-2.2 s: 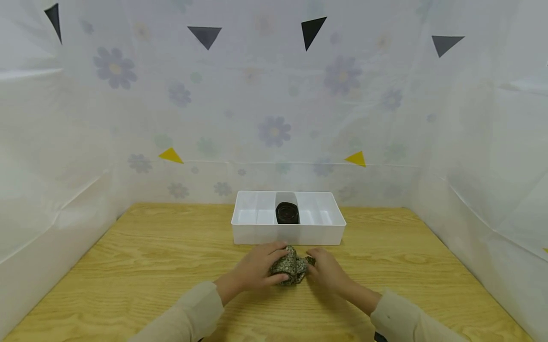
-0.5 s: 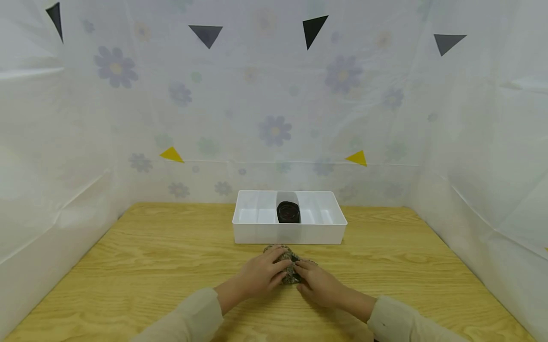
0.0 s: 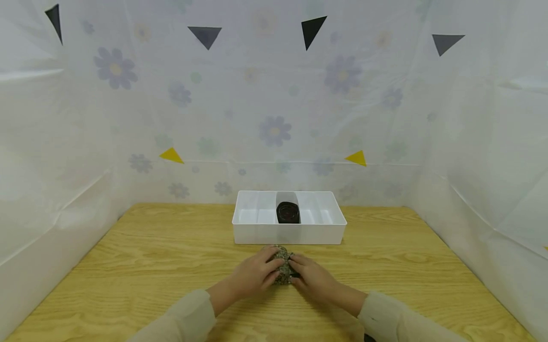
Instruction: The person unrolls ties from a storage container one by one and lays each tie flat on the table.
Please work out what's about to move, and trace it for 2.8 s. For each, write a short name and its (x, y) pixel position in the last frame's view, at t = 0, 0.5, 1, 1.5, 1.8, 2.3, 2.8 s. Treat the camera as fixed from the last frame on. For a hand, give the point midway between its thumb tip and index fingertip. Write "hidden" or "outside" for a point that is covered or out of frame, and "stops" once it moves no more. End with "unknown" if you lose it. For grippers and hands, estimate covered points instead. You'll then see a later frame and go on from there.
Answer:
left hand: (284, 267) (279, 267) (277, 267) (274, 266) (273, 265) (272, 266) (277, 269)

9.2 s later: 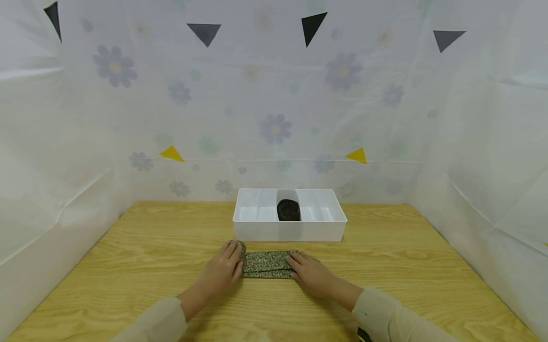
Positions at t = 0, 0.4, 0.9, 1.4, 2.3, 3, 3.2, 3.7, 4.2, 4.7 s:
green floral patterned tie: (267, 264) (266, 264) (265, 264) (263, 264) (260, 263) (257, 264) stops
left hand: (243, 256) (240, 256) (237, 259) (236, 259) (228, 255) (221, 257) (219, 257) (218, 258) (214, 257) (212, 255)

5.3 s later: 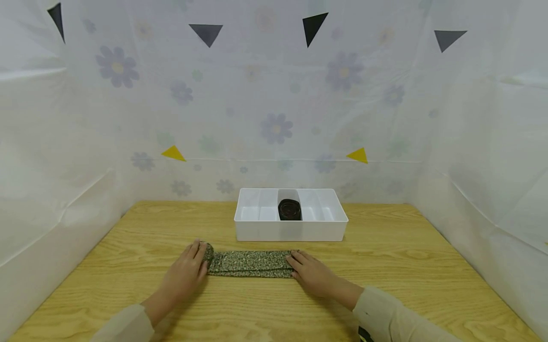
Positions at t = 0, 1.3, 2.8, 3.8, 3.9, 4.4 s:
green floral patterned tie: (252, 263) (247, 263) (243, 263) (238, 263) stops
left hand: (208, 254) (199, 256) (190, 251) (183, 255) (182, 255) (174, 255)

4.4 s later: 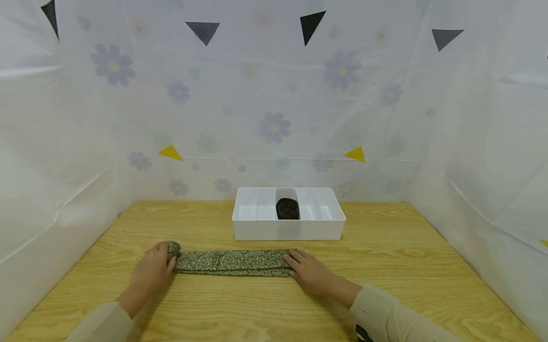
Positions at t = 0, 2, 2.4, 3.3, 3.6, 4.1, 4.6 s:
green floral patterned tie: (235, 262) (227, 262) (225, 262) stops
left hand: (172, 254) (153, 254) (149, 251) (140, 252) (140, 251) stops

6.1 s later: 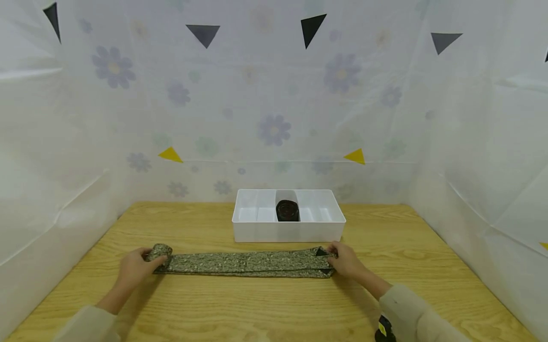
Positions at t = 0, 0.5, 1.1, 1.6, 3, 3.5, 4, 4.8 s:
green floral patterned tie: (245, 262) (244, 263) (243, 263) (242, 263) (262, 261) stops
left hand: (160, 254) (159, 253) (158, 252) (158, 252) (182, 250) (182, 251) (185, 251) (187, 256)
right hand: (330, 257) (330, 257) (330, 257) (331, 256) (353, 254) (352, 253) (325, 255) (318, 263)

